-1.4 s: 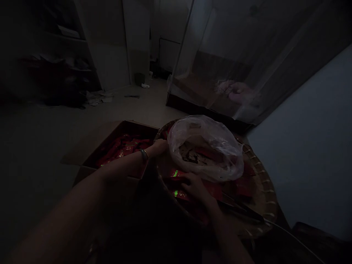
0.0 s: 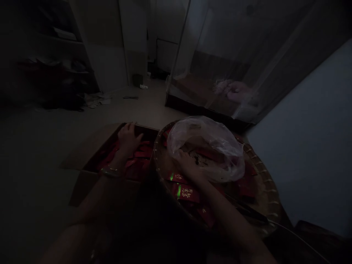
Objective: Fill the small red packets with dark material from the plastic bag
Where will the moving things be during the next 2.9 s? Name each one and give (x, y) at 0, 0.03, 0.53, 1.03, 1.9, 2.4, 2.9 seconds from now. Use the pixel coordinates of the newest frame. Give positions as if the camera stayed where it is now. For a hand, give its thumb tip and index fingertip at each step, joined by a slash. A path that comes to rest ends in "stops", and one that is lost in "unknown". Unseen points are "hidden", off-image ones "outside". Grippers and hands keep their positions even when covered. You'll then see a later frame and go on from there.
translucent plastic bag: (206, 149) (206, 149) (213, 147) (216, 146) (219, 144) (219, 143) (210, 140)
small red packet: (166, 136) (166, 136) (174, 135) (178, 134) (181, 134) (161, 123) hidden
left hand: (144, 134)/(139, 123) (148, 134)/(144, 123) (174, 143)/(179, 134) (178, 144)/(185, 127) (181, 136)/(183, 135) (171, 126)/(172, 123) (148, 137)/(146, 129)
right hand: (179, 163)/(174, 155) (180, 162)/(175, 153) (198, 161)/(195, 149) (216, 156)/(218, 145) (226, 156)/(233, 148) (226, 156)/(232, 148) (198, 150)/(197, 140)

